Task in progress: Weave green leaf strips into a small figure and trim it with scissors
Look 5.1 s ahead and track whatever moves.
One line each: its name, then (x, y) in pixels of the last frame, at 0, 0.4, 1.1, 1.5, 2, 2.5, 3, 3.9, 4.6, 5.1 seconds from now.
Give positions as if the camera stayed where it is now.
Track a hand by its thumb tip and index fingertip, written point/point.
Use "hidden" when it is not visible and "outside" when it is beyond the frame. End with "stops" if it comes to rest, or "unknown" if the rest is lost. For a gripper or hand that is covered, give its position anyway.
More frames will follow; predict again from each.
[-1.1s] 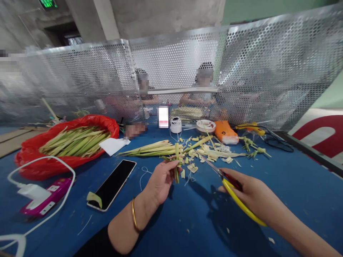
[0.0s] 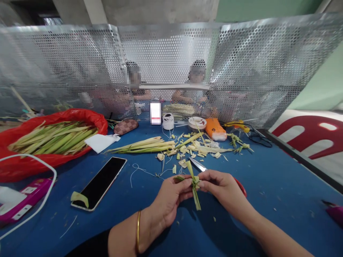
woven green leaf figure: (194, 183) (196, 186) (200, 185) (201, 188) (182, 165) (167, 159) (163, 159) (165, 161) stops
red and yellow handled scissors: (217, 178) (217, 178) (217, 178) (217, 178) (213, 178) (212, 170) (211, 180) (210, 186) stops
left hand: (195, 180)/(192, 178) (197, 184)/(194, 181) (197, 183)/(196, 182) (201, 185)/(197, 189) (183, 166)/(181, 166) (175, 162)/(173, 160) (172, 162)/(169, 163) (174, 163)/(171, 162) (174, 163)/(171, 163) (176, 163)/(174, 164)
right hand: (199, 185)/(197, 183) (199, 191)/(200, 188) (200, 182)/(199, 184) (198, 183)/(199, 187) (231, 186)/(217, 175) (217, 181)/(207, 162) (209, 195)/(204, 172) (205, 194)/(200, 173) stops

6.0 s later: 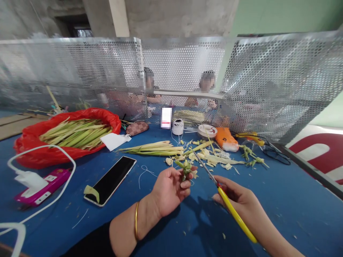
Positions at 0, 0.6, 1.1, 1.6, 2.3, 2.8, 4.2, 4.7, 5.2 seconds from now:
woven green leaf figure: (186, 169) (180, 164) (177, 164) (174, 162) (178, 166) (177, 164) stops
red and yellow handled scissors: (220, 188) (228, 189) (224, 190) (224, 190) (220, 194) (221, 194) (221, 195) (220, 194) (226, 186)
left hand: (184, 175)/(193, 170) (182, 163)/(186, 162) (179, 161)/(181, 162) (175, 158)/(177, 159) (180, 161)/(183, 163) (180, 161)/(182, 163) stops
right hand: (211, 194)/(209, 179) (222, 199)/(218, 174) (221, 198)/(218, 177) (220, 199)/(217, 178) (217, 202)/(211, 181) (216, 201)/(212, 180) (216, 204)/(211, 182) (214, 203)/(211, 182) (221, 193)/(220, 177)

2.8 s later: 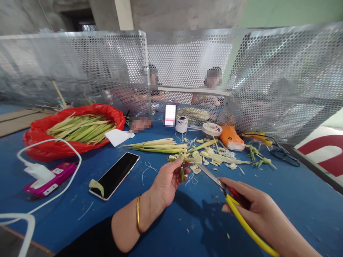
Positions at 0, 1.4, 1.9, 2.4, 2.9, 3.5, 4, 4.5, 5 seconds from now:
woven green leaf figure: (182, 161) (182, 161) (183, 161) (182, 159) (180, 157) (193, 169) (203, 184) (204, 187) (205, 182)
red and yellow handled scissors: (227, 193) (226, 194) (225, 193) (232, 185) (231, 190) (228, 197) (231, 197) stops
left hand: (185, 158)/(187, 160) (184, 156)/(186, 159) (185, 158)/(187, 160) (184, 156)/(185, 158) (185, 158)/(182, 159) (198, 169)/(194, 169) (209, 182)/(208, 184) (205, 178)/(202, 184) (202, 177)/(203, 179)
right hand: (221, 200)/(217, 178) (221, 203)/(216, 181) (219, 202)/(215, 181) (226, 192)/(225, 175) (231, 197)/(226, 175) (225, 188)/(220, 181) (217, 190)/(210, 192) (217, 189)/(211, 192) (218, 180)/(211, 188)

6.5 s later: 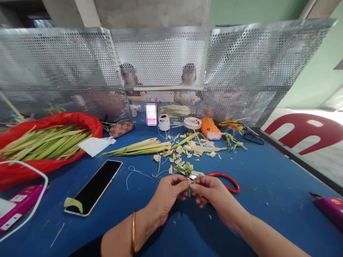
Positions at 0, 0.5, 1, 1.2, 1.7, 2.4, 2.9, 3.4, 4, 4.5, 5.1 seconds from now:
woven green leaf figure: (188, 173) (187, 173) (188, 175) (186, 175) (186, 174) (200, 175) (230, 130) hidden hidden hidden hidden
long tapered yellow-green leaf: (185, 141) (185, 141) (185, 141) (185, 141) (185, 141) (185, 141) (185, 141) (185, 141) (186, 140) (171, 138) (179, 158)
left hand: (193, 181)/(191, 186) (192, 182)/(189, 185) (193, 182)/(191, 184) (192, 180)/(188, 185) (191, 181)/(187, 186) (196, 183)/(193, 184) (195, 194)/(194, 191) (177, 171)/(181, 171) (178, 144)/(176, 141) (157, 138)/(156, 147) (172, 157)/(167, 159)
right hand: (187, 185)/(192, 189) (190, 183)/(192, 186) (190, 191)/(196, 188) (185, 189)/(192, 190) (196, 177)/(208, 188) (199, 173)/(201, 177) (228, 126)/(232, 131) (207, 185)/(206, 183) (211, 179)/(208, 178) (210, 171)/(206, 165) (192, 166)/(192, 171)

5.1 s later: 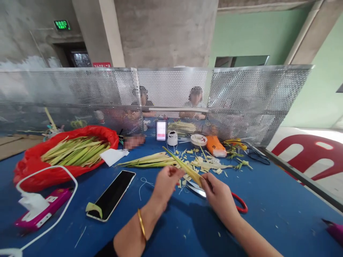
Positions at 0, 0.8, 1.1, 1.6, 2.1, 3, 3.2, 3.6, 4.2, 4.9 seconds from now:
red and yellow handled scissors: (214, 198) (214, 198) (214, 198) (214, 198) (214, 198) (215, 187) (217, 186) (216, 193) (216, 196) (213, 196)
long tapered yellow-green leaf: (189, 171) (196, 183) (193, 182) (193, 193) (187, 184) (176, 170) (175, 170) (179, 176) (183, 180) (182, 180)
left hand: (184, 169)/(179, 171) (194, 187)/(196, 185) (200, 195)/(196, 197) (195, 189)/(197, 196) (185, 182)/(185, 191) (173, 169)/(174, 174) (172, 169)/(174, 173) (179, 174)/(180, 179) (182, 178)/(184, 183) (182, 177)/(184, 184)
right hand: (201, 179)/(201, 185) (200, 186)/(200, 191) (205, 182)/(203, 185) (205, 190)/(202, 189) (222, 181)/(224, 186) (221, 201)/(211, 177) (216, 196)/(211, 178) (214, 204)/(208, 185) (211, 204)/(206, 188) (208, 204)/(208, 200)

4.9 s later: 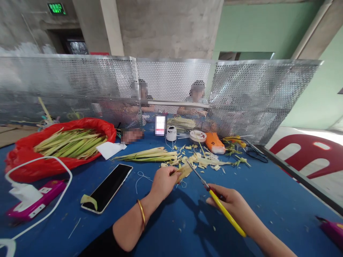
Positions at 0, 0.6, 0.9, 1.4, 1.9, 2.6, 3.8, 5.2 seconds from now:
red and yellow handled scissors: (211, 191) (192, 210) (199, 186) (209, 177) stops
long tapered yellow-green leaf: (180, 175) (150, 152) (155, 155) (175, 174) (183, 181) (163, 175) (189, 209) (183, 212)
left hand: (179, 172)/(181, 179) (152, 149)/(155, 151) (156, 152)/(159, 155) (178, 169)/(180, 168) (188, 175)/(189, 178) (168, 162)/(166, 164) (188, 176)/(189, 181) (186, 174)/(187, 180)
right hand: (204, 199)/(205, 196) (202, 214)/(191, 201) (205, 190)/(198, 182) (197, 171)/(198, 172) (189, 172)/(194, 175) (240, 176)/(235, 182) (188, 180)/(190, 177) (189, 180)/(191, 183)

